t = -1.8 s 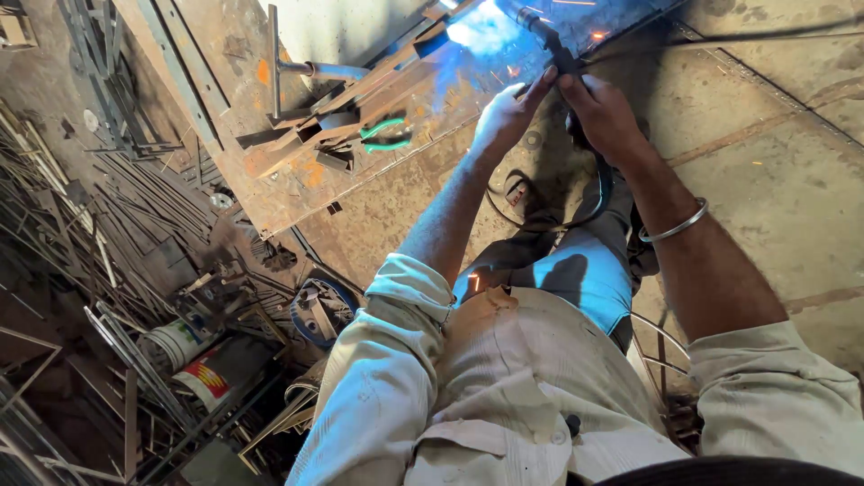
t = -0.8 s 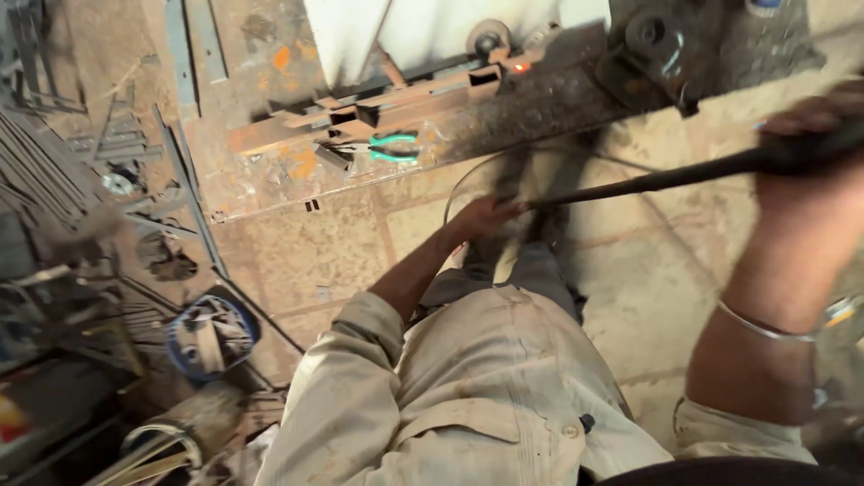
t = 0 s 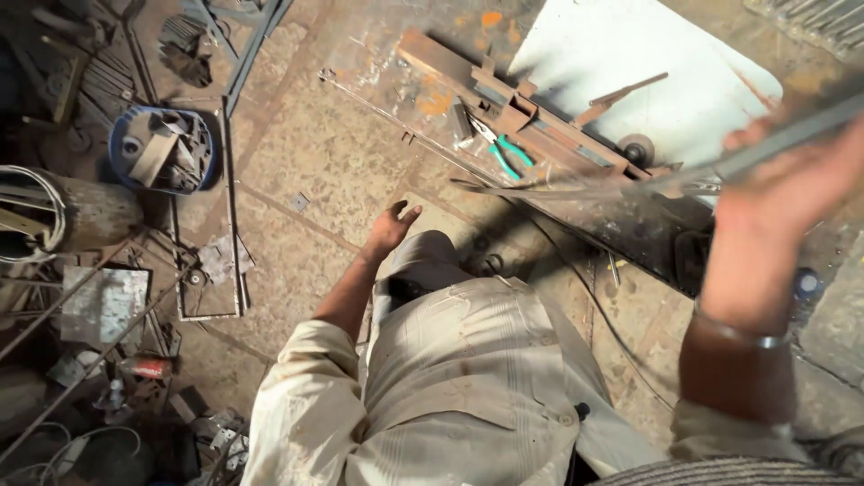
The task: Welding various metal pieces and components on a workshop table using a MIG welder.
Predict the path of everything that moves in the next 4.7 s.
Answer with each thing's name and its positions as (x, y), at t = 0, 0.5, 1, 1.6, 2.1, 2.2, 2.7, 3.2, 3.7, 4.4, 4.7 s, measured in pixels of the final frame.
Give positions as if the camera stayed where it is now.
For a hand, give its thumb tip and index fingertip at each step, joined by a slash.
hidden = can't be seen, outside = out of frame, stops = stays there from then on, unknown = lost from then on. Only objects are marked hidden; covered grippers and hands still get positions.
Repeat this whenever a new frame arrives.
MIG welding torch: (803, 131) (574, 35) outside (521, 5) outside stops
left hand: (420, 211)/(405, 203) (345, 168)/(338, 171) (324, 72)/(316, 74) (310, 116)/(297, 111) (343, 124)/(328, 107) (349, 119)/(335, 99) (335, 102)/(318, 89) outside outside outside (470, 3)/(477, 4)
right hand: outside/(797, 122) (545, 11)/(556, 29) outside (470, 10)/outside (654, 237)/(647, 237) (685, 236)/(682, 240) (726, 201)/(746, 202) (742, 222)/(757, 232) (467, 46)/(487, 17) (400, 70)/(433, 65) (370, 115)/(398, 123)

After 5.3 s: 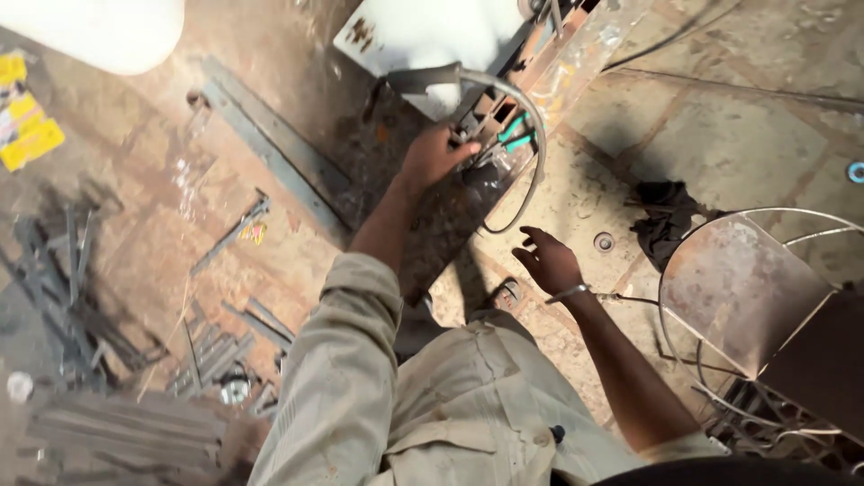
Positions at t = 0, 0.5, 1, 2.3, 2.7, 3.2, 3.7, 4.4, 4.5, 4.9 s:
MIG welding torch: (420, 78) (420, 78) (420, 78) (419, 82) (448, 85) (644, 172) (530, 295) (416, 267) (407, 259) (420, 262)
left hand: (478, 150)/(464, 140) (465, 148)/(454, 135) (462, 146)/(454, 135) (457, 153)/(446, 138) (460, 155)/(452, 137) (463, 158)/(454, 144) (460, 158)/(448, 133) (403, 134)/(413, 140) (391, 142)/(406, 158) (441, 142)/(449, 128)
right hand: (514, 250)/(522, 227) (460, 191)/(460, 170) (475, 204)/(477, 187) (391, 83)/(413, 43) (441, 85)/(456, 72) (578, 164)/(605, 149) (530, 309)/(515, 281) (387, 252)/(406, 246) (378, 237)/(396, 234) (386, 231)/(397, 241)

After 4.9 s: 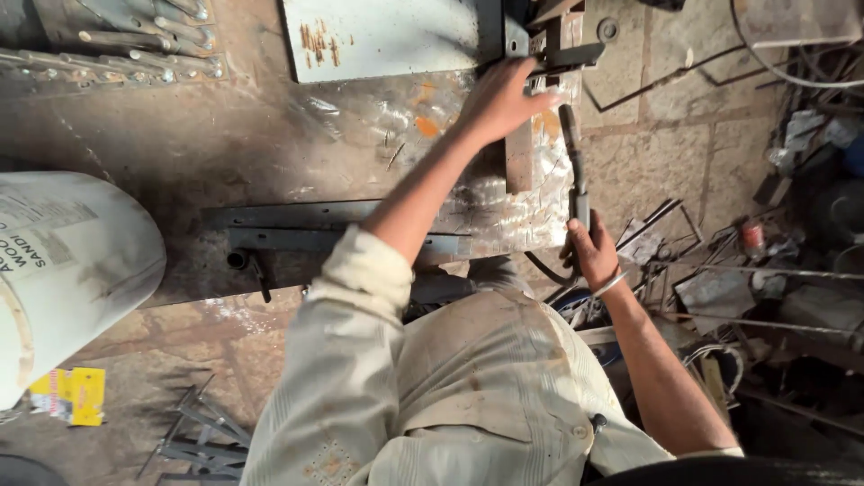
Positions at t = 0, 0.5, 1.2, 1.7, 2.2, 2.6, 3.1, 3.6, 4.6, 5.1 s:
MIG welding torch: (581, 212) (549, 185) (546, 169) (548, 168) (541, 171) (584, 188) (636, 236) (531, 194) (510, 154) (510, 151)
left hand: (555, 93)/(531, 68) (548, 81)/(537, 49) (547, 78)/(540, 49) (550, 78)/(541, 56) (554, 76)/(540, 54) (553, 75)/(536, 49) (506, 126)/(498, 117) (490, 141)/(500, 141) (487, 124)/(497, 136) (487, 126)/(496, 143)
right hand: (570, 221)/(569, 218) (573, 181)/(551, 196) (579, 163)/(548, 182) (578, 163)/(548, 183) (566, 166)/(540, 186) (607, 185)/(571, 186) (630, 257)/(615, 230) (528, 210)/(516, 197) (496, 173)/(509, 173) (494, 171)/(507, 173)

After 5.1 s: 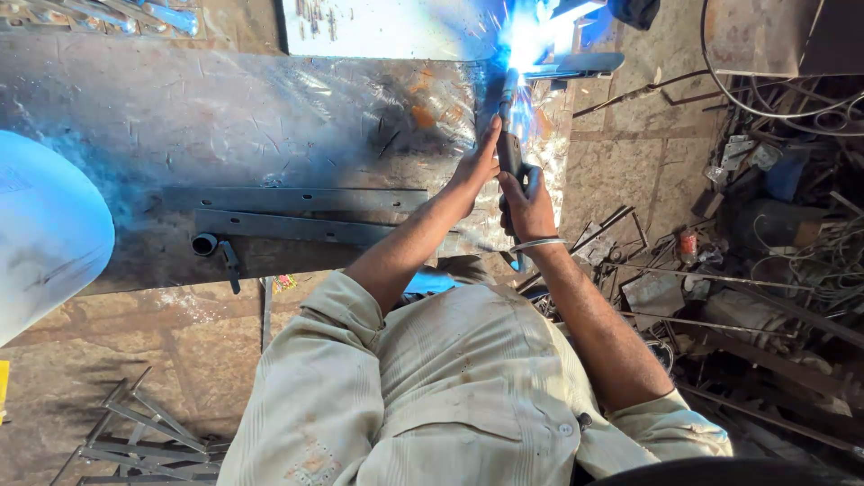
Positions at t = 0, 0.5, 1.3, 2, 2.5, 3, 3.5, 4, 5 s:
MIG welding torch: (509, 154) (508, 153) (504, 154) (509, 155) (519, 160) (526, 165) (527, 164) (542, 169) (541, 168)
left hand: (494, 127)/(494, 144) (495, 124)/(495, 129) (496, 119)/(488, 158) (500, 124)/(504, 138) (510, 133)/(511, 152) (530, 152)/(515, 180) (533, 152)/(520, 177) (546, 160)/(526, 178) (545, 163)/(525, 168)
right hand: (503, 175)/(512, 177) (504, 174)/(512, 175) (499, 174)/(509, 170) (504, 176)/(514, 175) (518, 181)/(522, 173) (525, 185)/(527, 179) (528, 182)/(531, 178) (544, 185)/(551, 185) (547, 191)/(553, 185)

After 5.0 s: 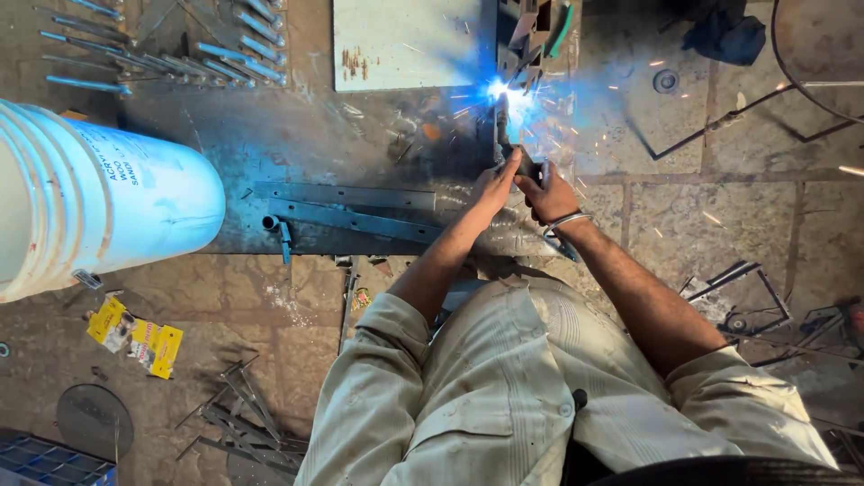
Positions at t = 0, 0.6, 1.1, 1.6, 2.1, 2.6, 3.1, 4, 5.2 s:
MIG welding torch: (520, 161) (529, 162) (550, 158) (570, 148) (582, 141) (587, 126) (598, 121) (635, 73) (635, 64)
left hand: (517, 152)/(519, 168) (524, 153)/(518, 170) (542, 154)/(534, 167) (461, 255)/(467, 248) (472, 260)/(472, 254) (578, 135)/(577, 147) (594, 116)/(601, 118) (639, 68)/(650, 78) (641, 58)/(642, 62)
right hand: (518, 177)/(533, 176) (525, 177)/(545, 172) (552, 176)/(568, 165) (571, 165)/(579, 150) (586, 158)/(592, 143) (610, 141)/(608, 127) (620, 132)/(622, 119) (667, 69)/(652, 69) (660, 58)/(645, 52)

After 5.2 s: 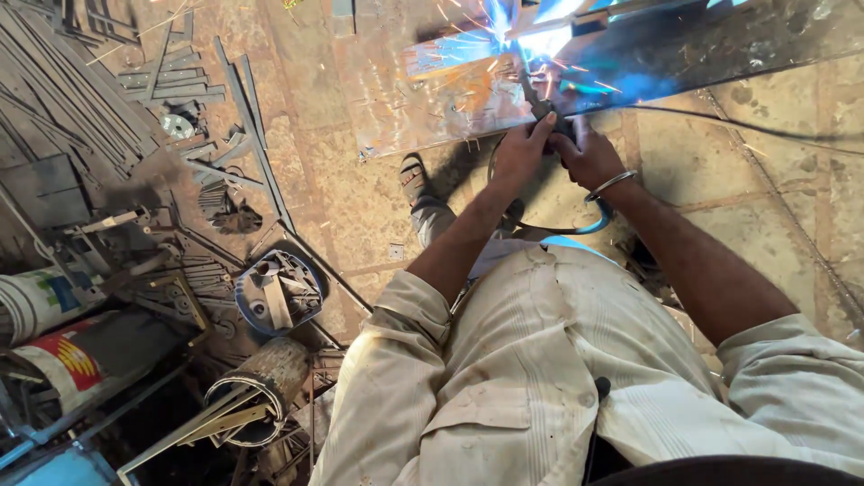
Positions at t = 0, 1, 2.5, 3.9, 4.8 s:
MIG welding torch: (548, 119) (546, 117) (547, 118) (567, 110) (558, 106)
left hand: (552, 116)/(554, 135) (548, 115)/(555, 133) (550, 115)/(553, 134) (572, 136)/(560, 112) (562, 133)/(552, 108)
right hand: (552, 136)/(562, 129) (548, 136)/(559, 130) (550, 137)/(560, 131) (571, 114)/(568, 134) (562, 116)/(561, 132)

